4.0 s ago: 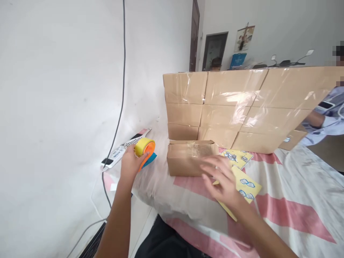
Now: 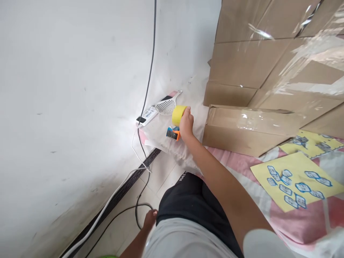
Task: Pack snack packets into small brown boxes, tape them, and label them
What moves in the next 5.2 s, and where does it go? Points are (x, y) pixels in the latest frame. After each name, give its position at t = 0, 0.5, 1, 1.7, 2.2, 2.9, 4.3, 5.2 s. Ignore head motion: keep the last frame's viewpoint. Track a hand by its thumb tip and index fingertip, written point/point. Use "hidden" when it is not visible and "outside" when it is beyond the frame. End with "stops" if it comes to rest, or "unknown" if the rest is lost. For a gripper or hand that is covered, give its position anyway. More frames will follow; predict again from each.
orange and blue tape dispenser with yellow roll: (177, 123) (181, 115) stops
strip of clear tape: hidden hidden (208, 137) (244, 133) (253, 115) (245, 114) (244, 121) (242, 122)
right hand: (189, 105)/(180, 115) (182, 121)/(182, 122) (231, 130)/(210, 150) (241, 131)/(237, 130) (265, 106)/(260, 92) (250, 105)/(246, 93) (238, 107)/(241, 113) (244, 106)/(240, 112)

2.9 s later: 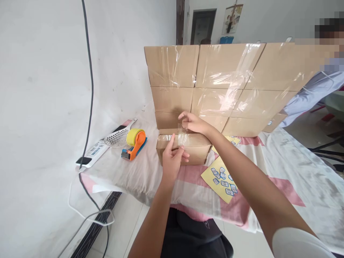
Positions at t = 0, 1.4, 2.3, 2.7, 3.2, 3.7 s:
small brown cardboard box: (184, 147) (184, 147) (184, 147) (184, 147) (183, 147) (310, 162)
strip of clear tape: (182, 135) (183, 140) (183, 140) (183, 139) (183, 139) (306, 145)
left hand: (184, 145)/(172, 134) (189, 158)/(187, 146) (188, 159)/(186, 147) (193, 168)/(192, 154) (187, 169)/(194, 167) (187, 168)/(193, 166)
right hand: (184, 127)/(180, 119) (177, 130)/(181, 133) (181, 128)/(181, 132) (196, 127)/(186, 123) (197, 151)/(206, 123) (316, 178)/outside

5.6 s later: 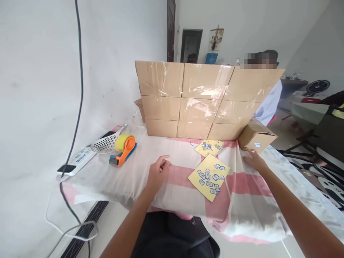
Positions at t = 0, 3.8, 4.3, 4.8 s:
white and green snack carton: hidden hidden (123, 96) (160, 128)

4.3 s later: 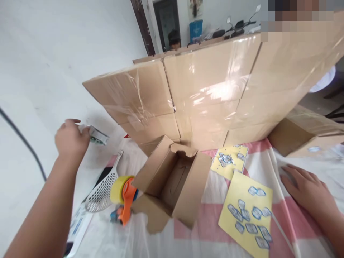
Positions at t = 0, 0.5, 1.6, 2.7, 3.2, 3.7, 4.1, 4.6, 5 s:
small brown cardboard box: (171, 183) (171, 183) (171, 183) (171, 183) (171, 183) (169, 203) (177, 198) (181, 202) (182, 200)
white and green snack carton: (96, 135) (156, 215) (170, 204) (181, 174) (176, 192) (179, 219) (179, 219) hidden hidden
left hand: (91, 132)/(81, 124) (145, 185)/(139, 179) (180, 187)/(173, 184) (187, 183)/(185, 163) (181, 185)/(178, 167) (173, 232)/(142, 234) (193, 241)/(177, 219) (158, 211)/(136, 202) (169, 212)/(163, 194)
right hand: (283, 176)/(279, 166) (283, 179)/(279, 169) (277, 182)/(273, 171) (274, 181)/(271, 171) (274, 181)/(270, 170) (229, 167)/(220, 156) (190, 162)/(201, 167) (195, 153)/(187, 155) (189, 170)/(182, 158)

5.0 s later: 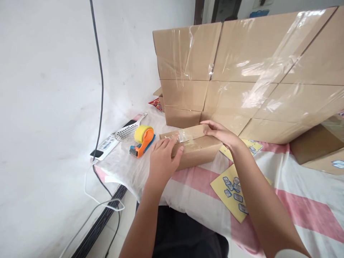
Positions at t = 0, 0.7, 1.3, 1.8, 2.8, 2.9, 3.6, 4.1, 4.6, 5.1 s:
orange and blue tape dispenser with yellow roll: (143, 141) (143, 141) (142, 140) (130, 171) (134, 170) (135, 168) (131, 167) (133, 167) (136, 166) (137, 168)
left hand: (180, 147)/(180, 136) (190, 153)/(189, 144) (144, 152)/(131, 140) (135, 176)/(125, 166) (141, 171)/(145, 173) (141, 171)/(145, 172) (135, 170)/(139, 172) (137, 172)/(140, 174) (137, 176)/(138, 180) (142, 181)/(143, 182)
right hand: (204, 132)/(200, 124) (202, 132)/(199, 121) (206, 120)/(209, 109) (132, 160)/(134, 166) (129, 159)/(131, 162) (128, 163)/(131, 161) (124, 164)/(127, 162) (127, 163)/(128, 160) stops

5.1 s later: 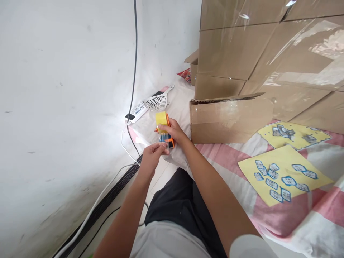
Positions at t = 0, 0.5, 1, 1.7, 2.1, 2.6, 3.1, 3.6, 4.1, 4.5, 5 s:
strip of clear tape: hidden hidden hidden hidden hidden (162, 151) (163, 166) (163, 174) (167, 171) (164, 175) (160, 178)
left hand: (168, 143)/(168, 145) (168, 144)/(169, 149) (169, 145)/(169, 149) (167, 143)/(169, 146) (167, 145)/(169, 148) (164, 153)/(167, 156) (164, 176)/(166, 182) (163, 190)/(167, 195) (168, 187)/(172, 188) (159, 193)/(164, 192) (158, 194)/(163, 197)
right hand: (157, 125)/(158, 123) (157, 125)/(158, 124) (157, 124)/(158, 124) (153, 122)/(156, 124) (153, 119)/(158, 123) (150, 120)/(157, 121) (152, 121)/(158, 122) (151, 121)/(158, 122) (151, 123)/(156, 124) (153, 122)/(156, 124) (155, 121)/(157, 123)

